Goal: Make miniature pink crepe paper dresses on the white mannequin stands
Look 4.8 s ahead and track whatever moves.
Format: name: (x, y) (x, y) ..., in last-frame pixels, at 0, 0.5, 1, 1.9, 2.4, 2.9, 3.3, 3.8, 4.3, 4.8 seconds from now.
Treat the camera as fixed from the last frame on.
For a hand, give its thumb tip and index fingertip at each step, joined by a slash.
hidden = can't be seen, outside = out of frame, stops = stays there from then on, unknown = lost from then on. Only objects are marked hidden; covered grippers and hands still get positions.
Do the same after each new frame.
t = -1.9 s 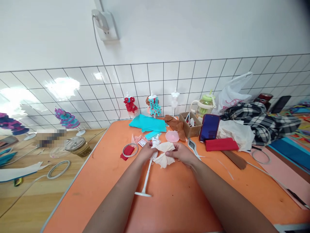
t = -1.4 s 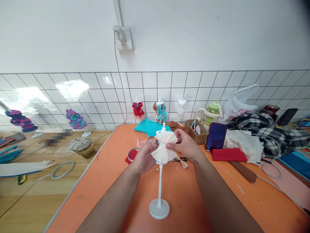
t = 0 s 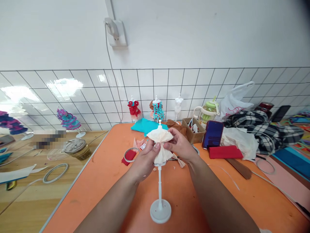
white mannequin stand: (160, 168) (162, 170) (159, 167) (156, 164) (154, 166) (152, 151) (163, 169) stops
large pleated pink paper bow: (161, 144) (164, 145) (159, 142) (163, 145) (159, 147) (176, 143) (164, 148) (166, 148) (164, 144) (163, 146)
left hand: (160, 144)/(162, 136) (164, 147)/(164, 135) (161, 145)/(161, 134) (165, 147)/(165, 141) (162, 149)/(165, 149) (165, 147)/(153, 132) (167, 153)/(165, 141) (166, 151)/(166, 140) (169, 153)/(167, 142) (168, 150)/(169, 141)
right hand: (163, 145)/(168, 137) (165, 138)/(171, 136) (165, 135)/(170, 136) (169, 135)/(171, 135) (163, 141)/(164, 140) (176, 135)/(177, 135) (174, 133)/(172, 124) (167, 143)/(169, 143) (165, 146)/(163, 144) (164, 146)/(167, 140)

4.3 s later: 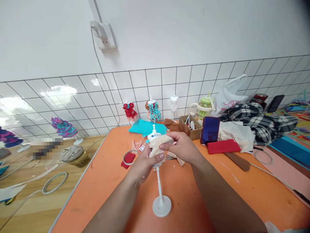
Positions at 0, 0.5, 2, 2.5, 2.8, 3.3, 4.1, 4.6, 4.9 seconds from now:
white mannequin stand: (157, 168) (159, 169) hidden (153, 160) (154, 159) (148, 167) (152, 173) (150, 165) (145, 167)
large pleated pink paper bow: (160, 145) (159, 147) (161, 150) (163, 155) (163, 155) (155, 145) (153, 147) (148, 146) (146, 149)
small pink paper bow: (178, 160) (178, 160) (178, 160) (178, 160) (178, 160) (178, 160) (178, 160) (173, 154) (176, 149)
right hand: (160, 147)/(159, 145) (160, 146)/(162, 140) (170, 138)/(161, 134) (166, 151)/(158, 149) (163, 152)/(161, 152) (166, 135)/(165, 128) (163, 139)/(169, 139) (176, 155)/(179, 156) (181, 153)/(181, 154)

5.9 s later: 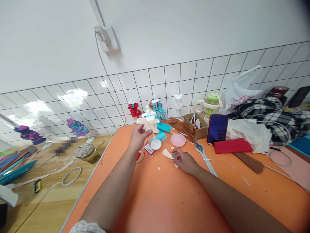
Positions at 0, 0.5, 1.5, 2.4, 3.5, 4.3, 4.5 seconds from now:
white mannequin stand: (152, 131) (161, 129) (161, 151) (164, 133) (161, 131) stops
large pleated pink paper bow: (149, 124) (159, 123) (168, 132) (167, 125) (159, 123) stops
small pink paper bow: (169, 154) (168, 159) (172, 166) stops
pale pink crepe paper sheet: (249, 133) (249, 133) (249, 133) (244, 129) (276, 132) (168, 189) (159, 187)
left hand: (153, 132)/(150, 125) (162, 131)/(159, 123) (165, 135)/(168, 134) (164, 135)/(160, 125) (173, 162)/(174, 147) (121, 173)/(124, 176) (109, 178)/(107, 180)
right hand: (174, 160)/(172, 155) (175, 163)/(174, 163) (174, 133)/(175, 125) (245, 131)/(261, 127) (248, 150)/(250, 148) (190, 178)/(190, 164) (187, 174)/(188, 169)

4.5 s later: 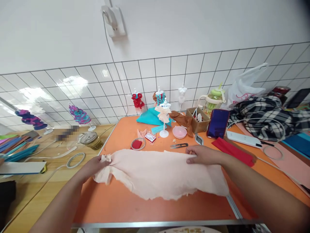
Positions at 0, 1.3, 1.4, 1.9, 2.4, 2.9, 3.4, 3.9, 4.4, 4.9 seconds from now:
small pink paper bow: (171, 156) (171, 156) (171, 156) (171, 156) (171, 156) (171, 156) (178, 174) (209, 137) (209, 141) (209, 141)
pale pink crepe paper sheet: (160, 172) (138, 168) (141, 169) (134, 170) (132, 170) (115, 169) (114, 170) (130, 172) stops
thin pale paper strip: hidden hidden hidden hidden (209, 150) (234, 149) stops
left hand: (112, 162)/(111, 164) (121, 179)/(119, 159) (136, 172)/(136, 154) (153, 187)/(158, 161) (170, 184)/(173, 182) (150, 146)/(150, 146) (151, 156)/(153, 156) (174, 183)/(177, 166) (176, 188)/(171, 155) (172, 188)/(166, 155)
right hand: (187, 161)/(188, 157) (194, 170)/(192, 170) (196, 170)/(192, 170) (212, 160)/(207, 159) (213, 151)/(213, 154) (243, 140)/(247, 132) (189, 168)/(186, 170) (212, 141)/(212, 142) (185, 159)/(192, 163) (199, 154)/(192, 146)

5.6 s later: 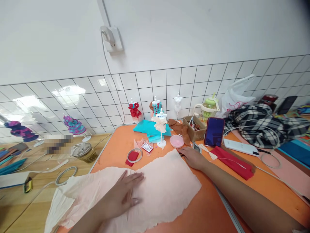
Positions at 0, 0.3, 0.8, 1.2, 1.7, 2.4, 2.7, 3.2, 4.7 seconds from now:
pale pink crepe paper sheet: (133, 192) (132, 188) (131, 184) (130, 182) (145, 171) (139, 169) (137, 171) (140, 170) (141, 167)
black thread snips: (182, 154) (193, 154) (195, 154) (192, 139) (190, 164) (182, 186) (178, 162) (186, 158) (175, 184)
left hand: (139, 203)/(145, 178) (140, 212)/(144, 174) (157, 191)/(155, 170) (149, 206)/(152, 175) (146, 201)/(151, 170) (167, 187)/(168, 178) (159, 183)/(166, 185) (165, 181)/(165, 177) (167, 179)/(169, 179)
right hand: (184, 154)/(178, 151) (200, 160)/(195, 158) (191, 156)/(190, 156) (189, 141)/(191, 141) (194, 163)/(186, 159) (180, 179)/(180, 189) (176, 165)/(176, 168) (181, 161)/(180, 162) (174, 174)/(172, 185)

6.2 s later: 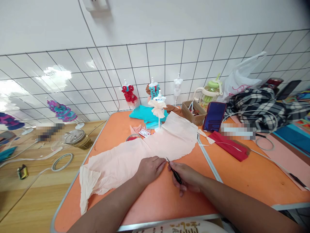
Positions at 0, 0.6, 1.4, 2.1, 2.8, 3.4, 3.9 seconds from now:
pale pink crepe paper sheet: (138, 154) (138, 151) (139, 154) (139, 154) (140, 154) (145, 158) (145, 162)
black thread snips: (174, 172) (172, 168) (174, 170) (175, 170) (174, 168) (173, 168) (172, 166)
left hand: (163, 163)/(165, 162) (160, 156)/(162, 154) (161, 160)/(163, 158) (160, 159)/(162, 157) (161, 164)/(165, 161) (148, 145)/(147, 142) (142, 147)/(139, 155)

